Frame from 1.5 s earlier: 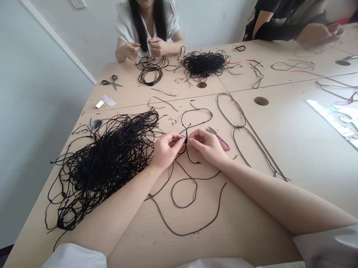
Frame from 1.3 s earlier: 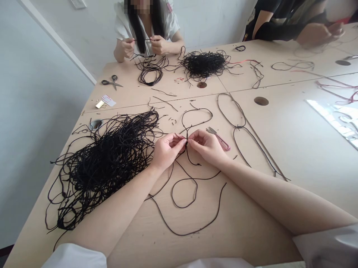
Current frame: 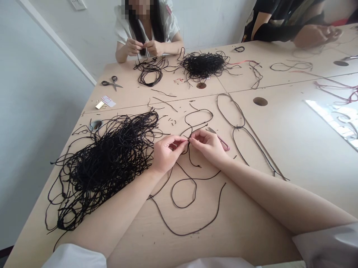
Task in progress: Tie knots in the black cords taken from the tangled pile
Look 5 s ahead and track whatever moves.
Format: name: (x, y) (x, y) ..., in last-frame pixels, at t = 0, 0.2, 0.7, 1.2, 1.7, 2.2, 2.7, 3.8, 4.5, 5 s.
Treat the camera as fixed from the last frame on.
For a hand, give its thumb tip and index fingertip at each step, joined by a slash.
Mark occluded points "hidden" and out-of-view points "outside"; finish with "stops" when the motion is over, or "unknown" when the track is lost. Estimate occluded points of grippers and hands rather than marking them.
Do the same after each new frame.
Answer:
left hand: (188, 142)/(187, 142) (186, 142)/(187, 142) (187, 143)/(188, 135) (186, 142)/(188, 137) (187, 142)/(188, 138) (187, 142)/(186, 144) (191, 150)/(190, 151) (187, 142)/(186, 145) (188, 144)/(186, 146) (188, 145)/(186, 146)
right hand: (191, 139)/(192, 141) (190, 139)/(191, 142) (190, 140)/(191, 142) (190, 139)/(189, 140) (190, 138)/(191, 141) (189, 140)/(189, 141) (190, 143)/(180, 142) (189, 141)/(188, 139) stops

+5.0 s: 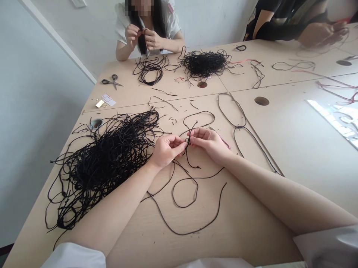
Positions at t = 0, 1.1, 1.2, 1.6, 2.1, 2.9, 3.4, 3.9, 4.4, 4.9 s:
left hand: (189, 144)/(186, 146) (188, 145)/(186, 147) (188, 146)/(185, 147) (188, 146)/(187, 149) (187, 144)/(184, 147) (190, 145)/(188, 147) (189, 148)/(186, 149) (187, 144)/(185, 145) (186, 140)/(184, 141) (183, 136)/(183, 138)
right hand: (191, 138)/(190, 136) (190, 139)/(185, 135) (190, 140)/(186, 136) (191, 139)/(187, 136) (190, 140)/(186, 136) (189, 141)/(186, 143) (190, 141)/(190, 143) (190, 139)/(191, 143) (187, 142)/(186, 140) (190, 136)/(191, 140)

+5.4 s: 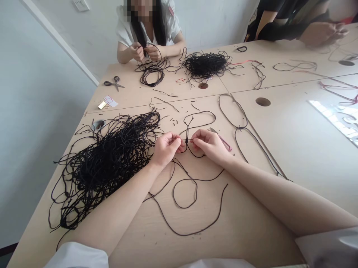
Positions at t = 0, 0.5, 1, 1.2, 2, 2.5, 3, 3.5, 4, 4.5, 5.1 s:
left hand: (182, 139)/(182, 142) (191, 147)/(188, 147) (189, 142)/(189, 145) (186, 140)/(187, 144) (185, 142)/(186, 148) (185, 142)/(186, 147) (183, 145)/(185, 148) (186, 141)/(187, 146) (192, 146)/(189, 148) (189, 140)/(190, 143) (186, 139)/(187, 143)
right hand: (195, 140)/(194, 143) (191, 141)/(195, 147) (191, 138)/(191, 144) (189, 141)/(190, 144) (189, 142)/(192, 146) (191, 141)/(189, 145) (194, 143)/(192, 146) (192, 141)/(194, 146) (192, 139)/(193, 145) (195, 132)/(194, 142) (191, 137)/(194, 144)

